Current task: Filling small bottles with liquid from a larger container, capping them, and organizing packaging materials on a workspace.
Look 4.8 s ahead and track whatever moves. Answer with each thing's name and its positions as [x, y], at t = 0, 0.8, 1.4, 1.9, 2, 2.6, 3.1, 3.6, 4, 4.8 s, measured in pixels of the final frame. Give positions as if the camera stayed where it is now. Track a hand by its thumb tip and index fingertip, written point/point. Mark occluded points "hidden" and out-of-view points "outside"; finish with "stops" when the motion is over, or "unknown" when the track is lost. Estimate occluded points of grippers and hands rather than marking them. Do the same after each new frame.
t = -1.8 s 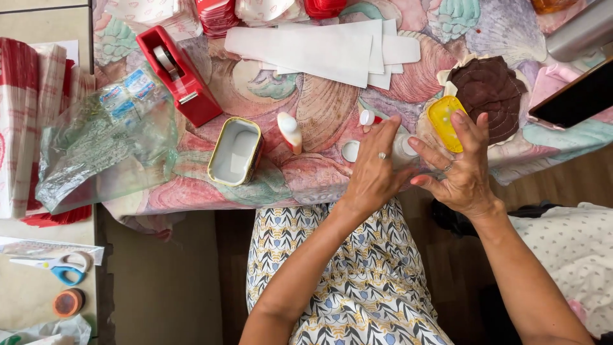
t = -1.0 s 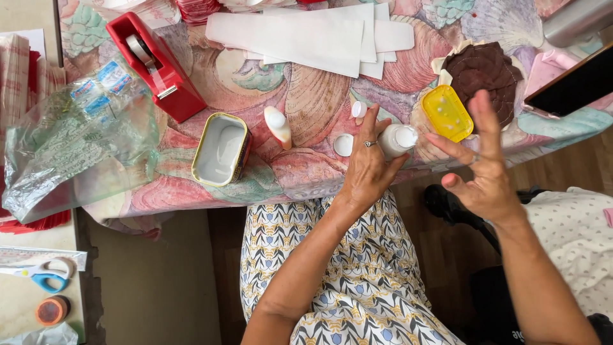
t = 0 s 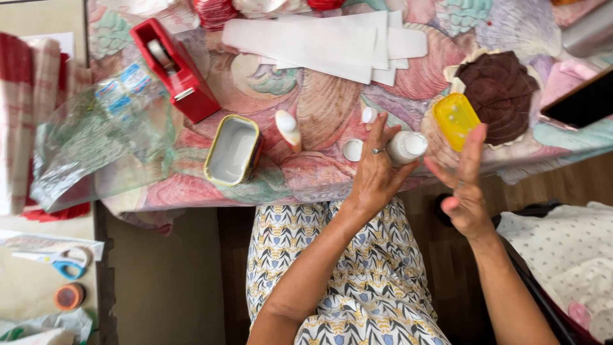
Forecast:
left hand: [419, 163]/[385, 114] [300, 189]/[265, 191] [255, 176]/[196, 155] [259, 173]/[198, 158] [259, 173]/[200, 157] [256, 172]/[203, 157] [356, 208]/[331, 216] [418, 174]/[402, 107] [418, 167]/[396, 102] [385, 175]/[384, 115]
right hand: [450, 206]/[429, 161] [325, 212]/[330, 165] [250, 203]/[256, 150] [253, 204]/[254, 157] [254, 204]/[253, 158] [262, 233]/[250, 195] [404, 190]/[426, 150] [413, 177]/[422, 146] [429, 172]/[425, 151] [417, 182]/[449, 145]

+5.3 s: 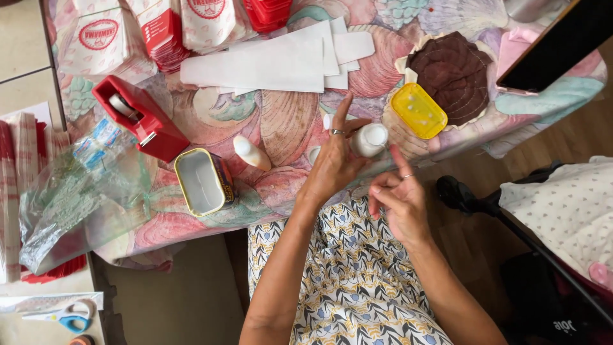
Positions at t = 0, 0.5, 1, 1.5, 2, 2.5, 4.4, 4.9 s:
rectangular blue metal tin: [203, 182] [203, 182] [203, 182] [203, 182] [203, 182] [203, 182] [203, 182] [222, 202]
left hand: [367, 161]/[347, 93] [372, 163]/[345, 96] [376, 159]/[346, 97] [376, 156]/[346, 98] [376, 159]/[347, 98] [376, 159]/[347, 99] [254, 210]/[199, 240] [237, 224]/[177, 212]
right hand: [374, 189]/[395, 146] [361, 191]/[388, 144] [359, 192]/[392, 141] [359, 201]/[386, 144] [392, 163]/[393, 128] [387, 186]/[385, 153] unknown

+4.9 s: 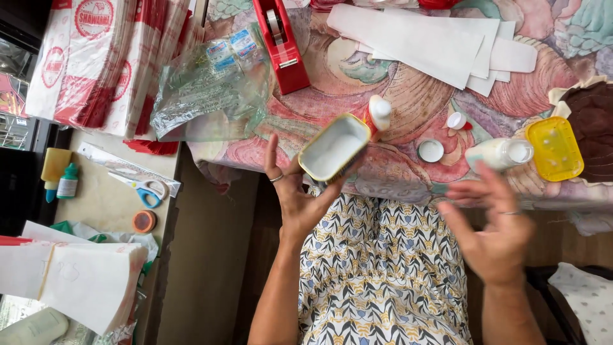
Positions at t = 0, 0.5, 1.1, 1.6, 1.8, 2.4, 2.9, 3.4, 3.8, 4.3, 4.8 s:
rectangular blue metal tin: [334, 150] [407, 178] [435, 182] [336, 175] [305, 158] [311, 144] [306, 143] [312, 165] hidden hidden hidden
yellow plastic lid: [555, 149] [555, 149] [555, 149] [556, 150] [557, 150] [386, 165] [312, 174] [308, 144] [310, 140] [314, 140] [322, 139]
left hand: [339, 177]/[292, 141] [396, 200]/[366, 152] [425, 207]/[403, 165] [358, 185]/[295, 166] [331, 170]/[268, 157] [302, 171]/[265, 121] [303, 185]/[285, 175] [309, 168]/[273, 136] [311, 159]/[276, 120] [314, 156]/[288, 114] [314, 158]/[303, 118]
right hand: [444, 203]/[485, 162] [425, 215]/[474, 162] [422, 269]/[419, 215] [542, 173]/[600, 145] [539, 172]/[600, 144] [410, 195]/[428, 131] [330, 181]/[328, 138] [315, 138]/[324, 115] [316, 141]/[322, 96] [327, 117]/[314, 94] [329, 113]/[319, 93]

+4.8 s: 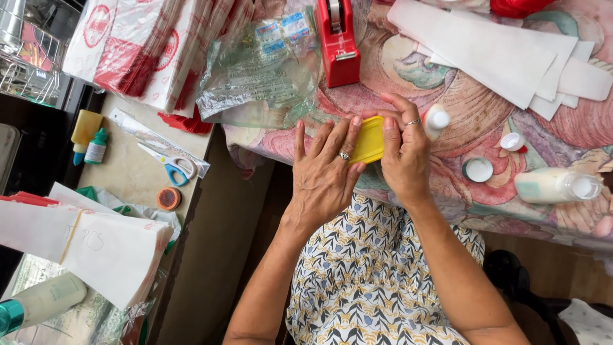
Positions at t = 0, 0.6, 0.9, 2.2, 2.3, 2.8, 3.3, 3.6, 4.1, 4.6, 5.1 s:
yellow plastic lid: [369, 140] [372, 135] [375, 130] [124, 172] [101, 176] stops
red and white nozzle cap: [513, 143] [513, 143] [513, 143] [513, 143] [513, 143] [507, 135] [499, 123] [465, 109] [459, 111] [454, 113] [451, 118]
right hand: [390, 116]/[382, 92] [393, 113]/[393, 100] [398, 114]/[396, 103] [486, 195]/[549, 173] [479, 190]/[550, 160] [516, 156]/[533, 103] [479, 137]/[517, 80] [466, 127]/[462, 63] [478, 112]/[422, 97] [440, 131]/[433, 87] [435, 137]/[437, 75]

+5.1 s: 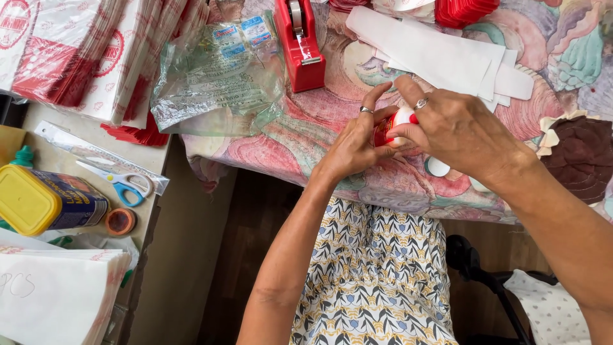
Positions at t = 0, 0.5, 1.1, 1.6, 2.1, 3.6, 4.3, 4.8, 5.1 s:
brown cloth pad with cream trim: [579, 158] [579, 158] [579, 158] [579, 158] [579, 158] [600, 155] [591, 154] [584, 160] [579, 161]
left hand: [403, 147]/[389, 81] [404, 149]/[388, 85] [407, 149]/[390, 84] [404, 148]/[378, 89] [417, 153]/[386, 97] [361, 217]/[370, 204] [543, 153]/[560, 130] [551, 152]/[566, 130] [540, 173]/[546, 155]
right hand: [397, 136]/[396, 78] [395, 149]/[399, 85] [391, 135]/[418, 89] [395, 124]/[446, 109] [400, 144]/[468, 95] [564, 172]/outside [553, 190]/[579, 166] [563, 219]/[588, 203] [579, 203]/[544, 185]

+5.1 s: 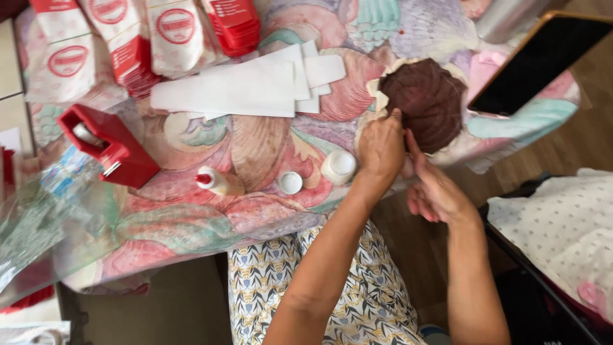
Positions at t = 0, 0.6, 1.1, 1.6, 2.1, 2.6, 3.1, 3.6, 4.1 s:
teal screw cap with white inside: [290, 182] [290, 182] [316, 162] [351, 136] [338, 160] stops
left hand: [400, 130]/[396, 111] [407, 199]/[421, 171] [263, 249]/[275, 235] [347, 194]/[310, 154] [358, 173]/[334, 149] [356, 177]/[333, 149] [361, 180]/[335, 149] [356, 176]/[332, 149] [356, 177]/[333, 147]
right hand: [424, 151]/[407, 140] [417, 216]/[416, 197] [306, 194]/[266, 174] [340, 149]/[360, 133] [334, 173]/[331, 155] [340, 177]/[331, 161] [349, 185]/[319, 156] [339, 177]/[330, 155] [344, 161]/[339, 143]

